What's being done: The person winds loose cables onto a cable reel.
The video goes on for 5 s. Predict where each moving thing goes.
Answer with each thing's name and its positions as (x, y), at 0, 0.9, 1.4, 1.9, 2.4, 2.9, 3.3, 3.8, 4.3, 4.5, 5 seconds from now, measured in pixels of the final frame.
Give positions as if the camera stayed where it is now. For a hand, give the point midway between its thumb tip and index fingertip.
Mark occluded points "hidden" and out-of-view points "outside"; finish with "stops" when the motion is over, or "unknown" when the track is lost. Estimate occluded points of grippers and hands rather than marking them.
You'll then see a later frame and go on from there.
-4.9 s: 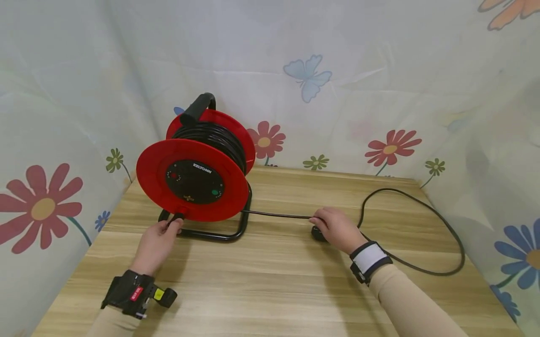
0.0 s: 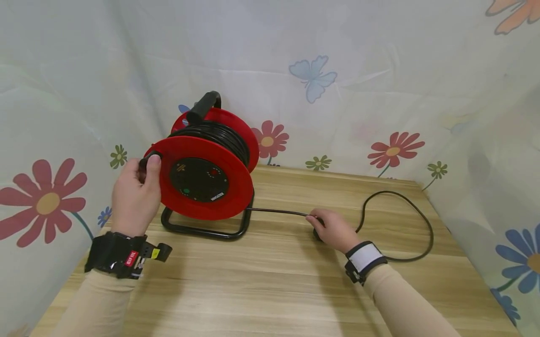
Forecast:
black power cable with plug: (359, 227) (357, 227) (356, 230) (352, 233) (350, 235) (358, 226) (351, 221) (359, 221) (359, 221) stops
left hand: (163, 166) (177, 160) (192, 159) (211, 163) (217, 167) (218, 167) (218, 167) (218, 167) (222, 170) (226, 173) (234, 178)
right hand: (310, 219) (300, 215) (290, 215) (279, 216) (274, 217) (303, 215) (357, 226) (375, 225) (372, 226) (370, 226) (363, 225)

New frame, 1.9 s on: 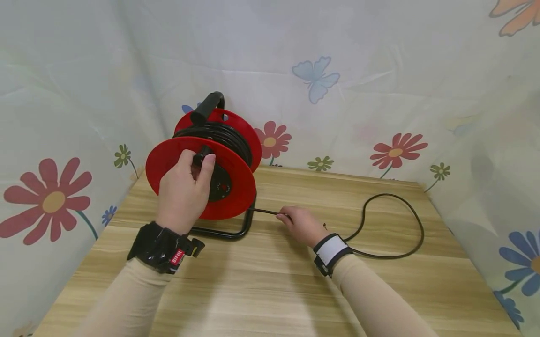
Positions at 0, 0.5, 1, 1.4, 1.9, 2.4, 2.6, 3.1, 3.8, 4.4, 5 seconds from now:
black power cable with plug: (354, 234) (352, 236) (360, 227) (354, 221) (361, 222) (361, 222) (359, 222) (356, 222) (352, 222) (349, 221) (345, 222)
left hand: (214, 163) (221, 167) (221, 167) (221, 167) (221, 167) (225, 170) (230, 173) (237, 178) (245, 187) (250, 193) (252, 202)
right hand: (281, 216) (276, 217) (305, 215) (359, 227) (377, 226) (374, 227) (372, 227) (365, 226) (358, 225) (350, 225) (343, 225)

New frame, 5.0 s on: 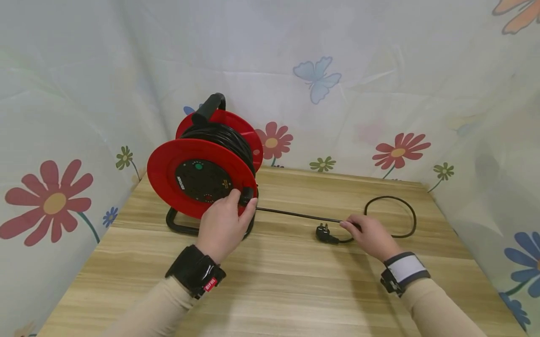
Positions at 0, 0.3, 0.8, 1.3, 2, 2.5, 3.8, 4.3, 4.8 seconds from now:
black power cable with plug: (348, 223) (346, 222) (342, 221) (337, 219) (327, 219) (320, 218) (342, 212) (366, 207) (365, 210)
left hand: (254, 203) (254, 207) (252, 213) (249, 217) (240, 221) (231, 224) (223, 226) stops
right hand: (346, 226) (342, 224) (335, 223) (328, 221) (318, 219) (308, 217) (339, 217) (391, 215) (392, 216)

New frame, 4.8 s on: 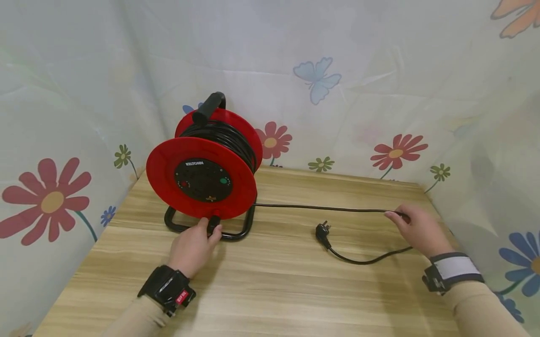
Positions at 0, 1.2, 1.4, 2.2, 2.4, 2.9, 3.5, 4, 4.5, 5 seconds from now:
black power cable with plug: (363, 211) (353, 215) (350, 214) (339, 216) (337, 216) (333, 218) (325, 218) (319, 219) (312, 219) (306, 220)
left hand: (221, 226) (192, 224) (188, 222) (175, 213) (171, 210) (166, 205) (159, 192) (157, 184) (159, 178) (164, 170)
right hand: (390, 216) (365, 220) (360, 220) (345, 222) (340, 221) (332, 222) (321, 222) (314, 222) (306, 223) (300, 222)

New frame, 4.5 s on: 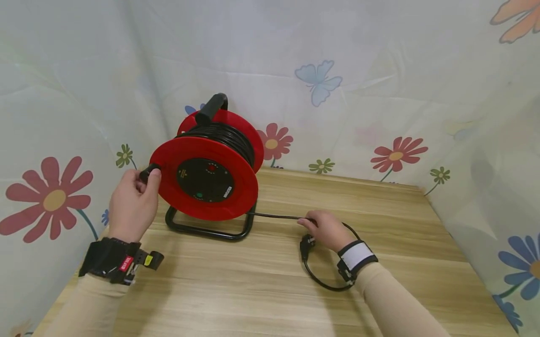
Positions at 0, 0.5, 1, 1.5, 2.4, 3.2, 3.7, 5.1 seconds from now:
black power cable with plug: (312, 220) (306, 221) (300, 222) (294, 222) (331, 217) (348, 222) (348, 220) (336, 224)
left hand: (161, 177) (166, 170) (172, 165) (185, 161) (189, 161) (192, 161) (200, 161) (240, 180)
right hand: (307, 224) (301, 223) (293, 223) (285, 223) (333, 223) (366, 230) (364, 226) (341, 226)

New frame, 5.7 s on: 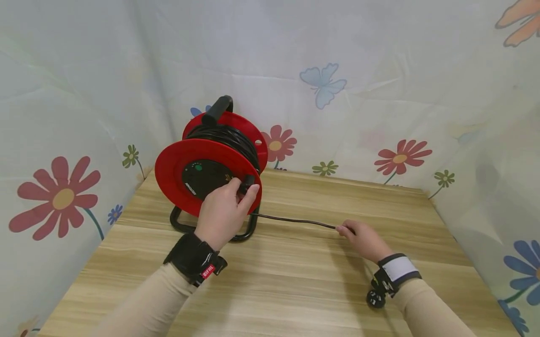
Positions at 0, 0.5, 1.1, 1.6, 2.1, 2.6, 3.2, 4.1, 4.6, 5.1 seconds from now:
black power cable with plug: (334, 227) (332, 226) (327, 225) (328, 224) (326, 221) (323, 221) (319, 217) (313, 213) (308, 217) (296, 216)
left hand: (256, 194) (259, 205) (258, 215) (256, 218) (254, 221) (249, 225) (244, 229) (233, 232) (225, 231) (203, 225)
right hand: (340, 229) (339, 229) (335, 227) (338, 228) (341, 227) (343, 229) (342, 225) (344, 222) (336, 223) (318, 222)

